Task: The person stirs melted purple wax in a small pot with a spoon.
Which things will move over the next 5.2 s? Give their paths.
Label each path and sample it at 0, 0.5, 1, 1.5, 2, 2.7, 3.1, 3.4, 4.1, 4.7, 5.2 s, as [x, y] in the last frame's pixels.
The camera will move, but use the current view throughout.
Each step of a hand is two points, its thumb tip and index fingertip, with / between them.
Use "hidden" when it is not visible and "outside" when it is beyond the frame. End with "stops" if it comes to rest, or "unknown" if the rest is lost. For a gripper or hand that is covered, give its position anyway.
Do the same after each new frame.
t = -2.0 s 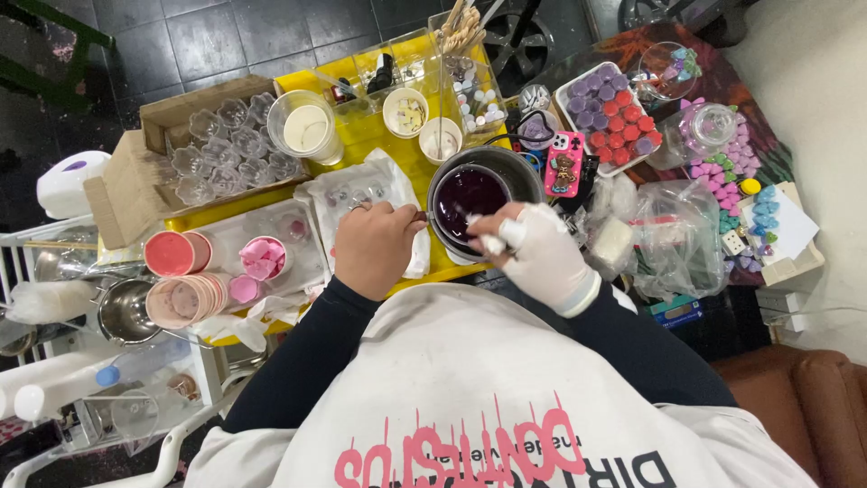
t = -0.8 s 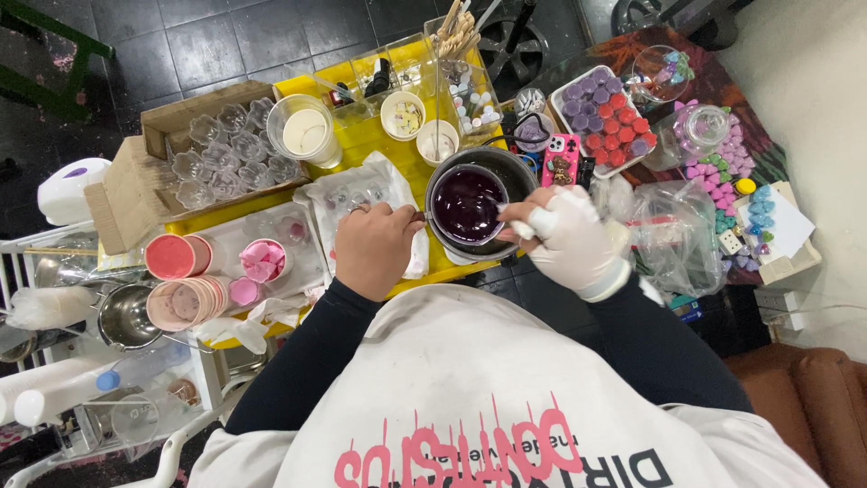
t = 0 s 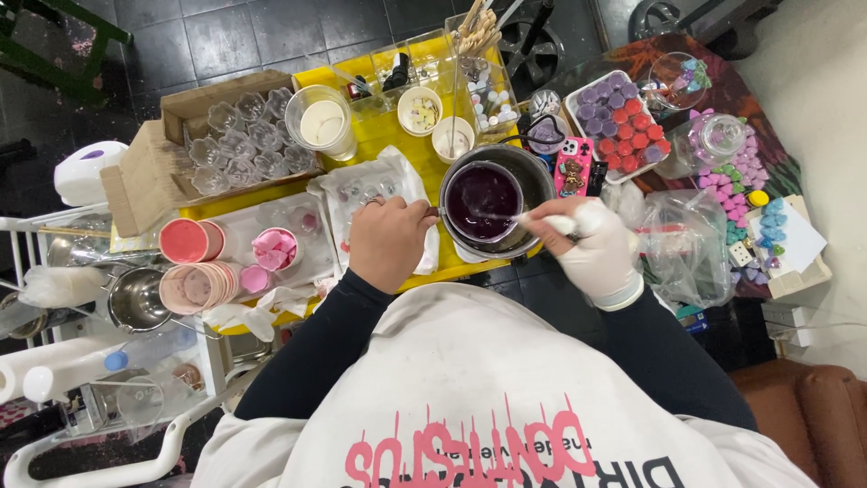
long metal spoon with white wrapped handle: [528, 220] [526, 185] [506, 174] [532, 152] [553, 168] [553, 210] [569, 209] [550, 183] [521, 164] [537, 172] [539, 185]
right hand: [528, 227]/[538, 215] [540, 196]/[542, 181] [515, 180]/[509, 170] [536, 127]/[538, 126] [569, 155]/[571, 150] [574, 230]/[555, 222] [594, 231]/[582, 220] [573, 195]/[566, 180] [525, 176]/[530, 164] [546, 158]/[548, 156] [544, 170]/[548, 173]

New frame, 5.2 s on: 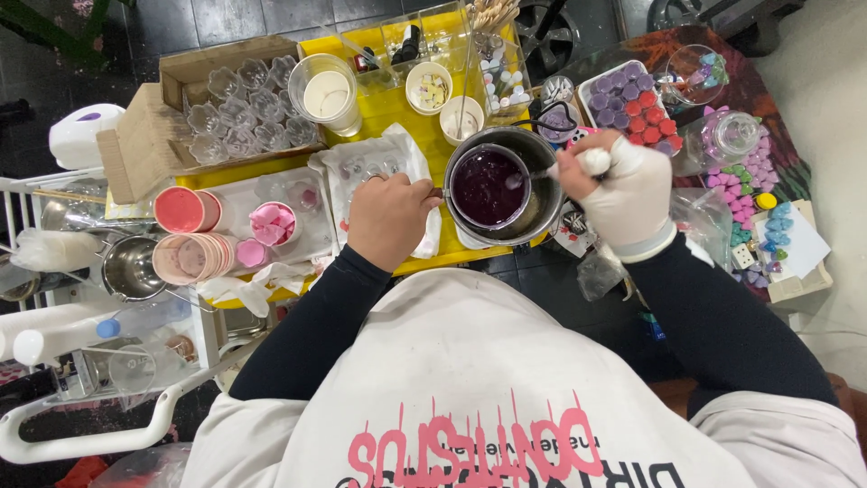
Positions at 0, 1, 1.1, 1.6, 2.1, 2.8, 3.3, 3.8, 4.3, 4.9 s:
long metal spoon with white wrapped handle: [554, 171] [551, 186] [545, 170] [531, 173] [531, 161] [533, 207] [544, 182] [525, 140] [477, 160] [465, 207]
right hand: [560, 156]/[564, 159] [567, 167]/[567, 174] [549, 162]/[556, 159] [518, 182]/[536, 174] [522, 166]/[536, 158] [527, 188]/[549, 198] [545, 161]/[567, 168] [512, 120]/[532, 114] [458, 168]/[471, 145] [490, 227]/[469, 222]

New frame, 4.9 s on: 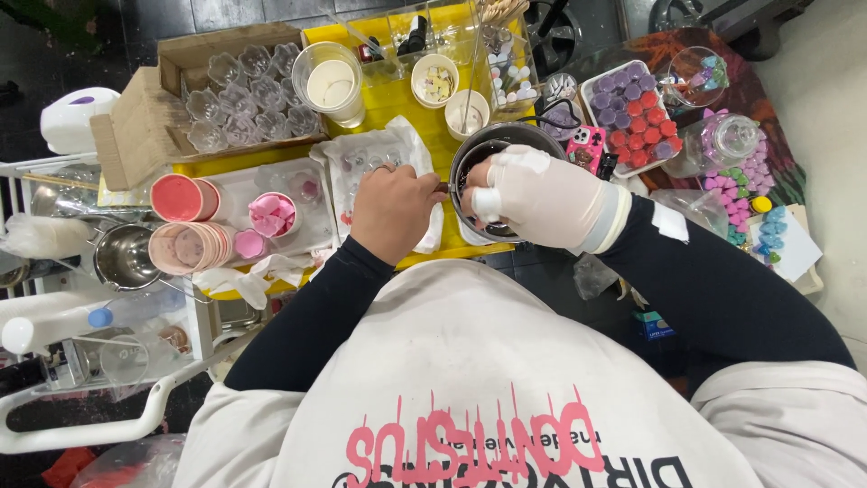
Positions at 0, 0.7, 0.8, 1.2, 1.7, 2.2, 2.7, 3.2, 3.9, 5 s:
long metal spoon with white wrapped handle: [470, 201] [497, 135] [488, 135] [467, 173] [498, 194] [496, 226] [491, 228] [487, 234] [500, 248] [516, 238]
right hand: [494, 222]/[473, 216] [480, 141]/[498, 129] [467, 145]/[484, 130] [478, 175]/[469, 157] [508, 193]/[490, 189] [516, 248]/[502, 237] [506, 258]/[494, 246] [499, 278]/[488, 264] [520, 295]/[505, 283] [527, 264]/[533, 266]

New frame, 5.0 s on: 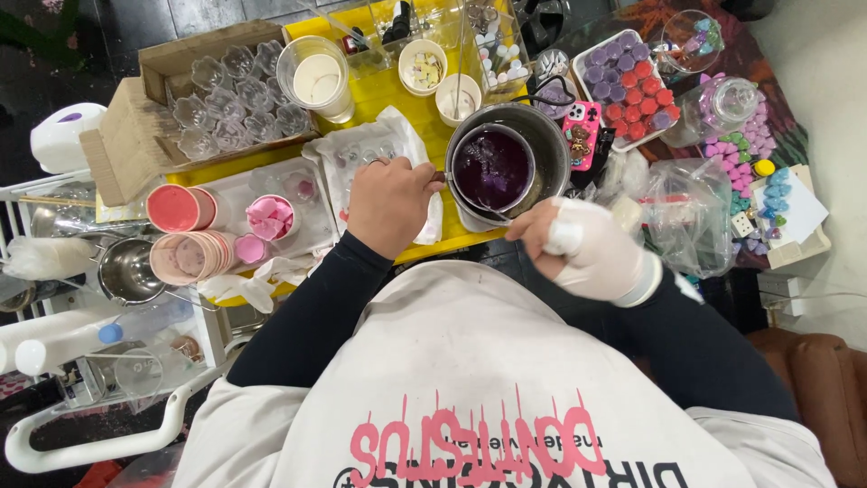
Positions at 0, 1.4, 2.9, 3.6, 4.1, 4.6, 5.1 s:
long metal spoon with white wrapped handle: [522, 226] [550, 169] [548, 172] [548, 160] [550, 157] [536, 192] [543, 190]
right hand: [535, 252]/[541, 254] [541, 168]/[561, 158] [540, 167]/[556, 164] [539, 172]/[554, 157] [543, 162]/[559, 154] [533, 180]/[549, 182] [537, 204]/[550, 193]

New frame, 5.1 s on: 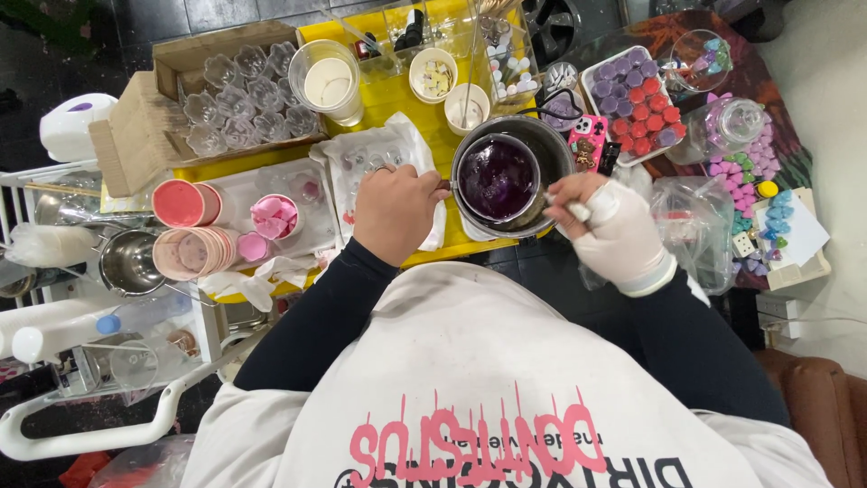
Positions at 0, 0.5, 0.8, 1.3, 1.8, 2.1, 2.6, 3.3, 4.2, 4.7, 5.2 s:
long metal spoon with white wrapped handle: [553, 199] [538, 177] [519, 214] [513, 212] [511, 212] [549, 206] [534, 212] [517, 189] [528, 190] [542, 189] [544, 186]
right hand: [546, 213]/[560, 203] [534, 186]/[542, 178] [519, 224]/[532, 221] [515, 220]/[521, 215] [512, 224]/[521, 217] [548, 211]/[558, 208] [537, 223]/[545, 221] [522, 213]/[526, 204] [531, 205]/[532, 196] [543, 199]/[545, 192] [543, 195]/[542, 180]

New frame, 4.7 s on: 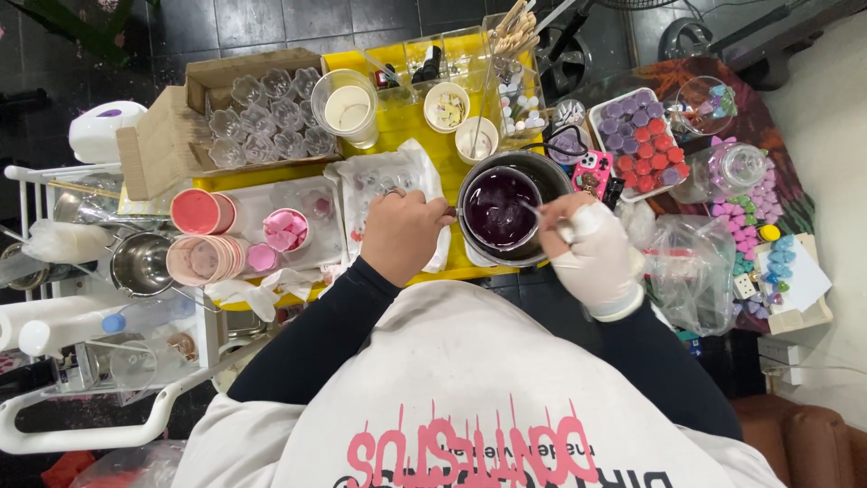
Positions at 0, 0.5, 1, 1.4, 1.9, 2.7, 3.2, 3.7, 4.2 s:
long metal spoon with white wrapped handle: [546, 217] [548, 214] [552, 222] [547, 220] [557, 227] [548, 226] [571, 252] [585, 216] [562, 219]
right hand: [546, 226]/[549, 220] [547, 223]/[546, 208] [553, 226]/[557, 212] [549, 227]/[551, 214] [564, 229]/[565, 216] [561, 247]/[569, 246] [592, 281]/[595, 271] [608, 220]/[624, 212] [581, 205]/[586, 205]

